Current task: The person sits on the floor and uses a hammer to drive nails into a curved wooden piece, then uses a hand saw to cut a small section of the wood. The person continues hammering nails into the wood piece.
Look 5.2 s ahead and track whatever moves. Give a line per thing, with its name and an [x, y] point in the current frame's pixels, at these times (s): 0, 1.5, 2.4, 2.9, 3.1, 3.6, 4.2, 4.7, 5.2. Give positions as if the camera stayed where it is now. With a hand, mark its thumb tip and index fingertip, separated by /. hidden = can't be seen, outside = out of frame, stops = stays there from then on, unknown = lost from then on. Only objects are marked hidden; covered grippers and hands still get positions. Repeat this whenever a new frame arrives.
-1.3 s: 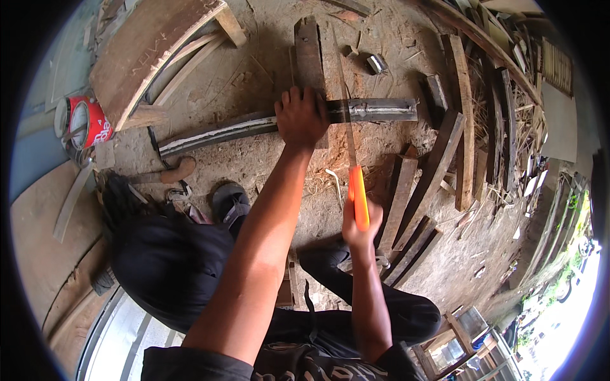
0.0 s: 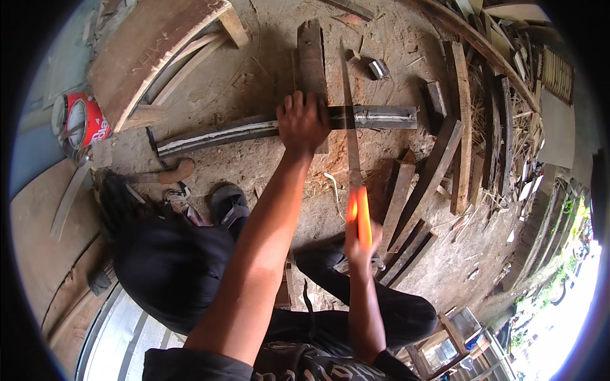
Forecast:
hand saw with orange handle: [355, 171] [352, 188] [351, 167] [348, 134] [347, 199] [348, 197] [333, 142] [417, 188] [386, 151]
left hand: [320, 103]/[312, 102] [319, 103]/[311, 104] [319, 102]/[311, 102] [318, 101]/[310, 101] [317, 104]/[310, 103] [315, 103]/[307, 102] [313, 99]/[304, 99] [311, 96]/[303, 95] [310, 90]/[300, 90]
right hand: [352, 216]/[352, 227] [347, 237]/[347, 243] [345, 215]/[345, 223] [343, 193]/[343, 201] [340, 252]/[341, 256] [340, 249]/[341, 256] [332, 204]/[333, 210] [381, 236]/[383, 244] [394, 197]/[404, 188]

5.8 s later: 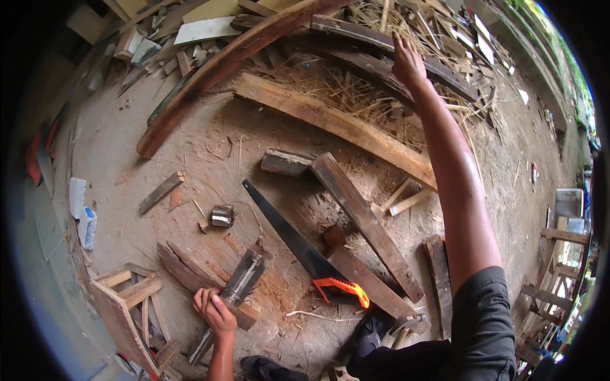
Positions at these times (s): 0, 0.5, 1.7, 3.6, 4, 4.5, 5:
dark wooden beam with nails and white streak: [400, 50] [399, 47] outside outside outside outside outside
claw hammer with wooden handle: [403, 331] [403, 331] hidden outside outside outside outside
right hand: [399, 56]/[396, 33] [409, 54]/[408, 37] outside outside outside outside outside

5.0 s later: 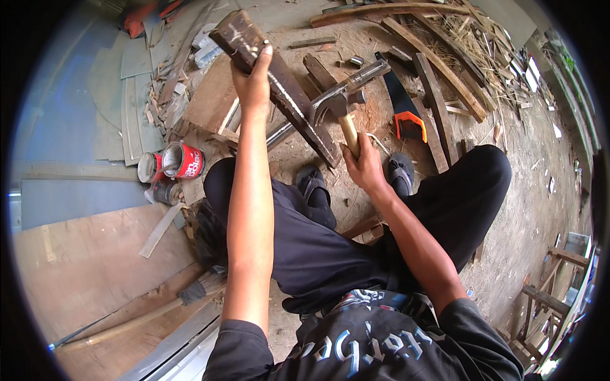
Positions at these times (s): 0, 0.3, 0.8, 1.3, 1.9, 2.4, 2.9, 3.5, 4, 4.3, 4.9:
dark wooden beam with nails and white streak: [284, 90] [286, 90] [284, 87] [283, 89] [279, 90] [295, 93] [306, 92] [322, 90] [322, 95] [324, 95] [297, 92]
claw hammer with wooden handle: [346, 121] [343, 120] [344, 118] [343, 124] [344, 125] [349, 145] [354, 151] [357, 160] [356, 169] [358, 170] [362, 149]
left hand: [269, 47]/[257, 42] [277, 48]/[265, 39] [273, 51]/[262, 42] [268, 52]/[256, 44] [261, 54]/[251, 47] [284, 57]/[274, 50] [304, 64]/[302, 56] [327, 65]/[321, 55] [322, 87]/[321, 74] [326, 84]/[328, 73] [283, 59]/[278, 52]
right hand: [345, 147]/[355, 138] [341, 146]/[351, 137] [341, 142]/[351, 136] [338, 145]/[347, 140] [340, 149]/[349, 146] [348, 142]/[349, 145] [358, 141]/[359, 148] [356, 162]/[364, 166] [359, 171]/[364, 176] [360, 176]/[363, 180] [362, 171]/[363, 171]

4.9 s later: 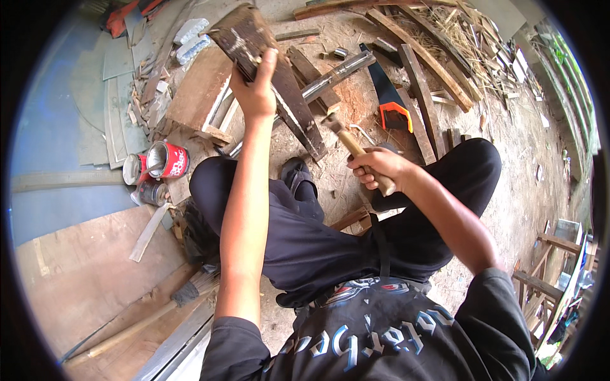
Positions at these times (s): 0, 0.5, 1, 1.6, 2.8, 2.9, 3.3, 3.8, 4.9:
dark wooden beam with nails and white streak: [281, 86] [262, 94] [262, 95] [259, 94] [255, 101] [258, 99] [257, 95] [264, 95] [268, 94]
claw hammer with wooden handle: [348, 141] [337, 146] [338, 140] [325, 128] [323, 137] [325, 135] [335, 136] [329, 123] [331, 131]
left hand: [267, 52]/[261, 45] [234, 53]/[229, 49] [243, 54]/[230, 52] [245, 60]/[229, 53] [237, 70]/[224, 65] [239, 69]/[227, 64] [237, 62]/[226, 56] [249, 62]/[236, 53] [257, 65]/[245, 57]
right hand: [349, 163]/[350, 164] [329, 154]/[331, 156] [328, 152]/[332, 155] [311, 139]/[316, 141] [308, 148]/[313, 150] [309, 148]/[315, 147] [321, 150]/[328, 146] [317, 139]/[326, 131] [317, 143]/[319, 146]

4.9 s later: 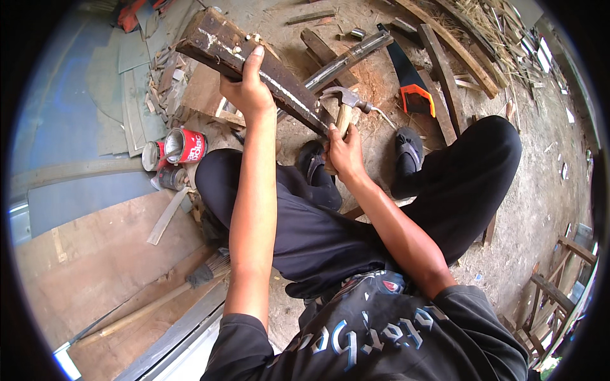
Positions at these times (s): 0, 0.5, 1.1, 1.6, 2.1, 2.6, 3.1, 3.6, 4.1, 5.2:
dark wooden beam with nails and white streak: [272, 78] [287, 75] [281, 77] [289, 76] [297, 75] [310, 77] [329, 70] [305, 68] [274, 68] [271, 77]
claw hammer with wooden handle: [345, 114] [353, 122] [361, 119] [346, 136] [352, 136] [357, 141] [361, 139] [356, 130] [356, 132] [367, 136]
left hand: [257, 49]/[245, 42] [283, 46]/[266, 40] [267, 45]/[254, 39] [278, 49]/[278, 35] [296, 54]/[294, 34] [314, 59]/[312, 40] [341, 49]/[335, 37] [302, 19]/[286, 14] [251, 27]/[242, 25] [242, 35]/[232, 35]
right hand: [331, 126]/[333, 129] [337, 123]/[336, 130] [349, 126]/[348, 129] [349, 130]/[348, 136] [362, 127]/[361, 137] [365, 140]/[365, 145] [359, 151]/[368, 158] [354, 151]/[358, 135] [357, 153]/[364, 143] [370, 151]/[374, 137]

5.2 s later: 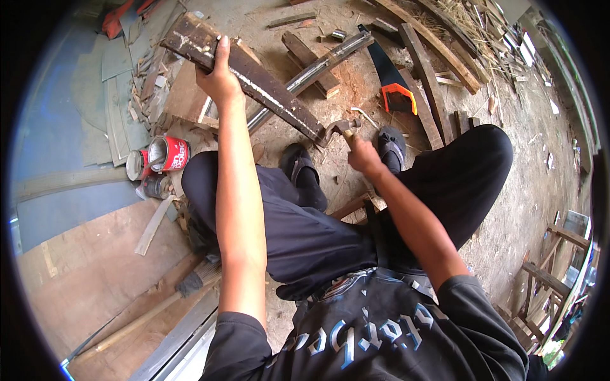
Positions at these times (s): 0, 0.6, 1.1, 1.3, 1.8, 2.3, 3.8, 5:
dark wooden beam with nails and white streak: [253, 81] [244, 89] [246, 84] [246, 89] [255, 85] [278, 79] [293, 69] [259, 75]
claw hammer with wooden handle: [349, 136] [346, 126] [340, 123] [348, 119] [338, 141] [339, 146] [346, 142] [340, 144]
left hand: [224, 39]/[213, 39] [207, 51]/[199, 52] [213, 51]/[205, 49] [210, 56]/[203, 53] [231, 51]/[226, 44] [275, 53]/[271, 40] [298, 42]/[284, 26] [236, 39]/[230, 34]
right hand: [353, 152]/[357, 137] [343, 140]/[348, 138] [337, 139]/[342, 133] [343, 132]/[349, 130] [339, 143]/[340, 147] [343, 146]/[344, 147] [347, 150]/[350, 154] [345, 158]/[348, 163]

